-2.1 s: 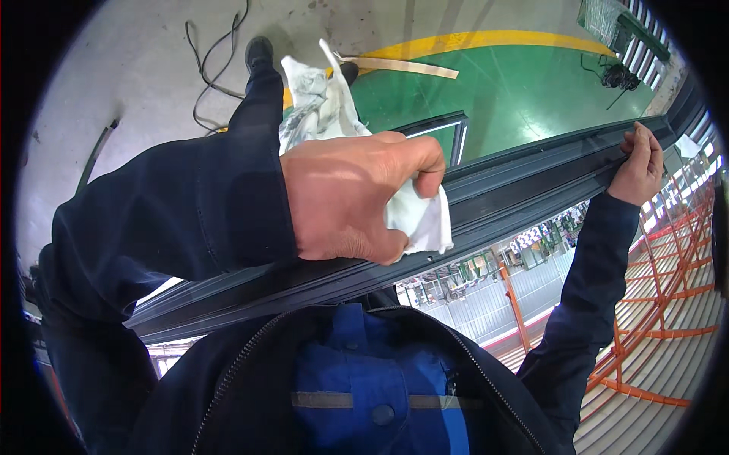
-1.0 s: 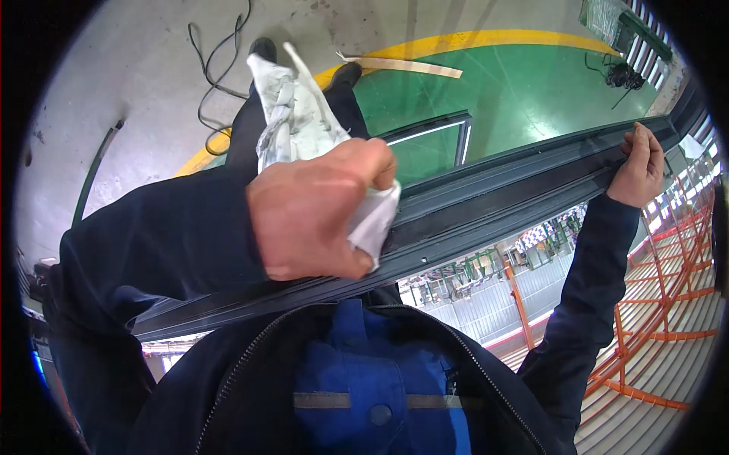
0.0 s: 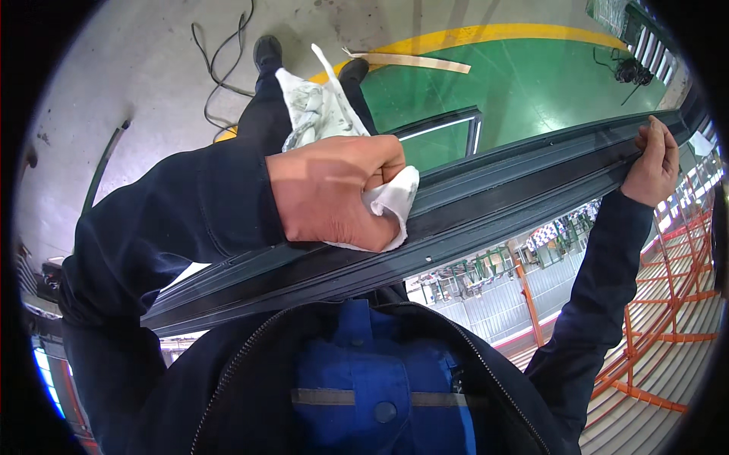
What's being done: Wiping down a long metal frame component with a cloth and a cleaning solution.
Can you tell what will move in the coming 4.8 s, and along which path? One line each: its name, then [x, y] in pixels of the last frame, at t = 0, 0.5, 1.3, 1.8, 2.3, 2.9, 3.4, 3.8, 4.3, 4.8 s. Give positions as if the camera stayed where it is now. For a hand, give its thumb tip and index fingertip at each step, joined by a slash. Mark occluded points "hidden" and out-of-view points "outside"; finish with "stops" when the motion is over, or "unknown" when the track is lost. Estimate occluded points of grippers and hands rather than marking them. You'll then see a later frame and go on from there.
stained white cloth: [328, 125] [325, 123] [338, 117] [330, 122] [329, 121] [318, 128] [346, 111] [353, 110] [341, 117] [335, 118]
left hand: [382, 232]/[392, 185] [380, 229]/[395, 182] [383, 222]/[389, 185] [384, 227]/[383, 190] [387, 224]/[385, 184] [369, 229]/[371, 190] [408, 219]/[399, 180] [415, 217]/[404, 179] [394, 222]/[390, 183] [399, 226]/[389, 186]

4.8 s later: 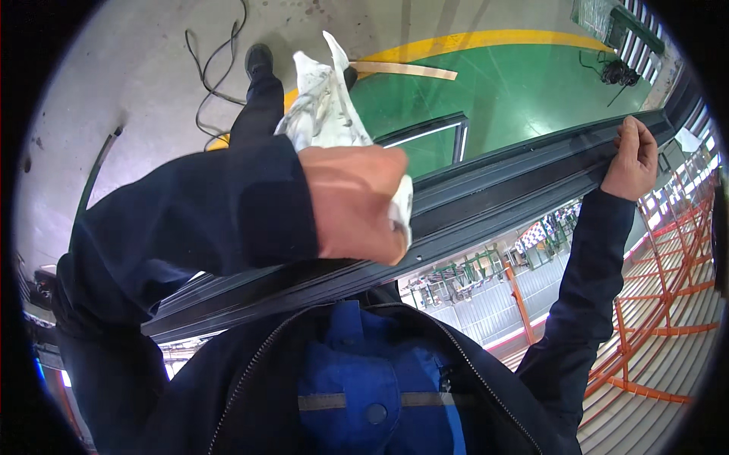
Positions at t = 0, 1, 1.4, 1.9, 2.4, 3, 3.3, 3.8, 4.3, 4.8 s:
stained white cloth: [327, 129] [309, 139] [306, 138] [327, 122] [339, 115] [297, 142] [282, 146] [349, 111] [320, 106] [335, 103]
left hand: [389, 229]/[378, 192] [369, 232]/[360, 198] [365, 234]/[354, 201] [398, 224]/[381, 190] [410, 218]/[389, 185] [347, 246]/[340, 206] [347, 242]/[341, 211] [412, 202]/[395, 181] [413, 207]/[397, 182] [400, 206]/[385, 181]

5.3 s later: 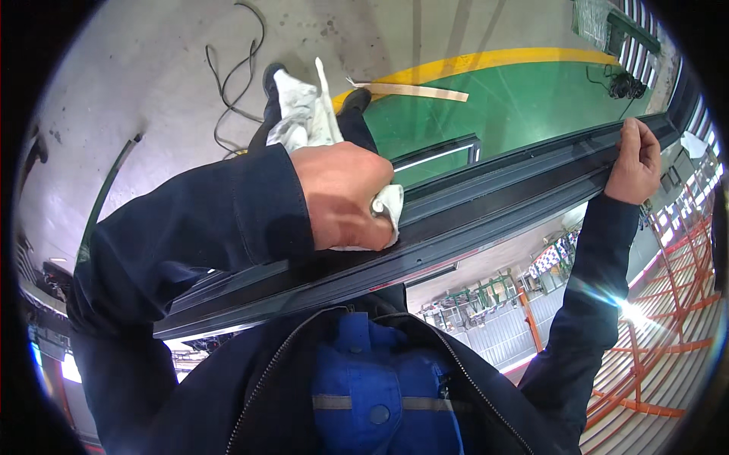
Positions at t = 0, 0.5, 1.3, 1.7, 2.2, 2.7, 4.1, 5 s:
stained white cloth: [313, 134] [326, 121] [329, 193] [287, 148] [291, 186] [290, 145] [293, 153] [370, 172]
left hand: [382, 221]/[368, 199] [388, 217]/[372, 194] [364, 224]/[353, 206] [324, 242]/[315, 228] [330, 240]/[322, 222] [342, 230]/[333, 211] [361, 227]/[342, 208] [406, 202]/[393, 183]

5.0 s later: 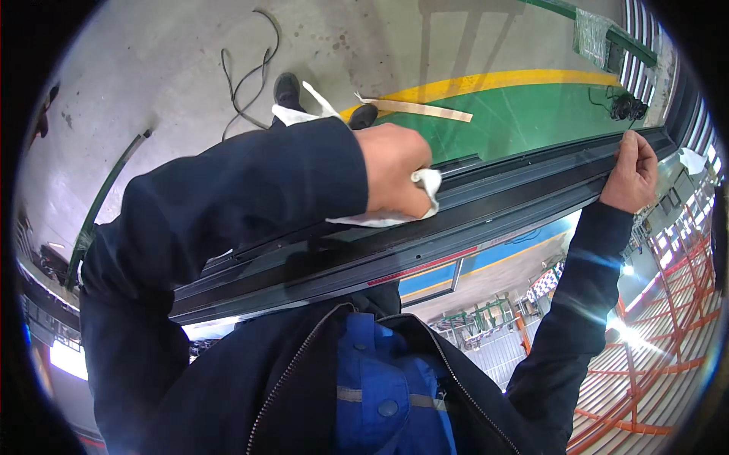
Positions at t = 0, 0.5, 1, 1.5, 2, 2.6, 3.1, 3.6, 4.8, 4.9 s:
stained white cloth: [376, 176] [349, 141] [362, 153] [349, 138] [369, 158] [350, 141] [307, 151] [300, 167] [304, 166] [243, 169]
left hand: [409, 206]/[398, 189] [393, 217]/[384, 200] [403, 214]/[390, 199] [388, 218]/[379, 203] [409, 210]/[398, 195] [393, 217]/[383, 201] [345, 233]/[336, 218] [322, 242]/[327, 222] [346, 173]/[334, 166] [256, 169]/[258, 164]
right hand: [630, 134]/[629, 133] [632, 138]/[631, 135] [629, 136]/[630, 134] [626, 134]/[629, 134] [629, 135]/[629, 134] [629, 133]/[630, 134] [628, 134]/[630, 134] [628, 134]/[628, 133] [617, 122]/[619, 123] [615, 117]/[615, 117]

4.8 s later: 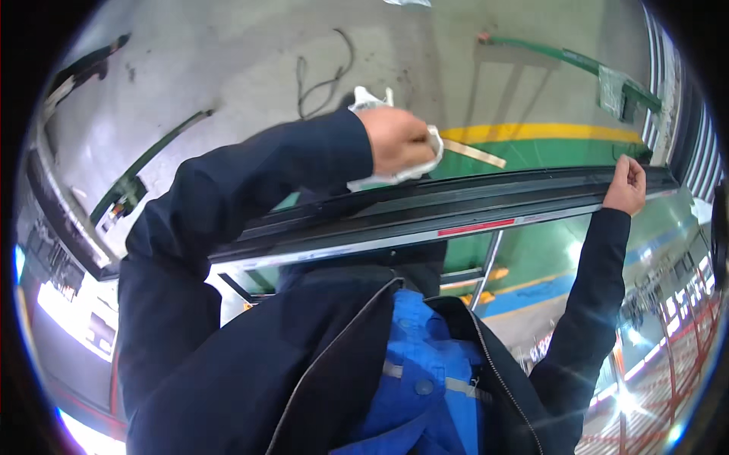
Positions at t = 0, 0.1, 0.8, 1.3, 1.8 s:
stained white cloth: [393, 148] [346, 137] [387, 136] [57, 207] [395, 187]
left hand: [426, 157]/[412, 154] [361, 137]/[356, 139] [350, 167]/[356, 151] [60, 243]/[63, 232] [337, 200]/[351, 159]
right hand: [620, 155]/[623, 157] [620, 151]/[620, 152] [603, 130]/[603, 129] [602, 130]/[603, 128] [379, 211]/[375, 140]

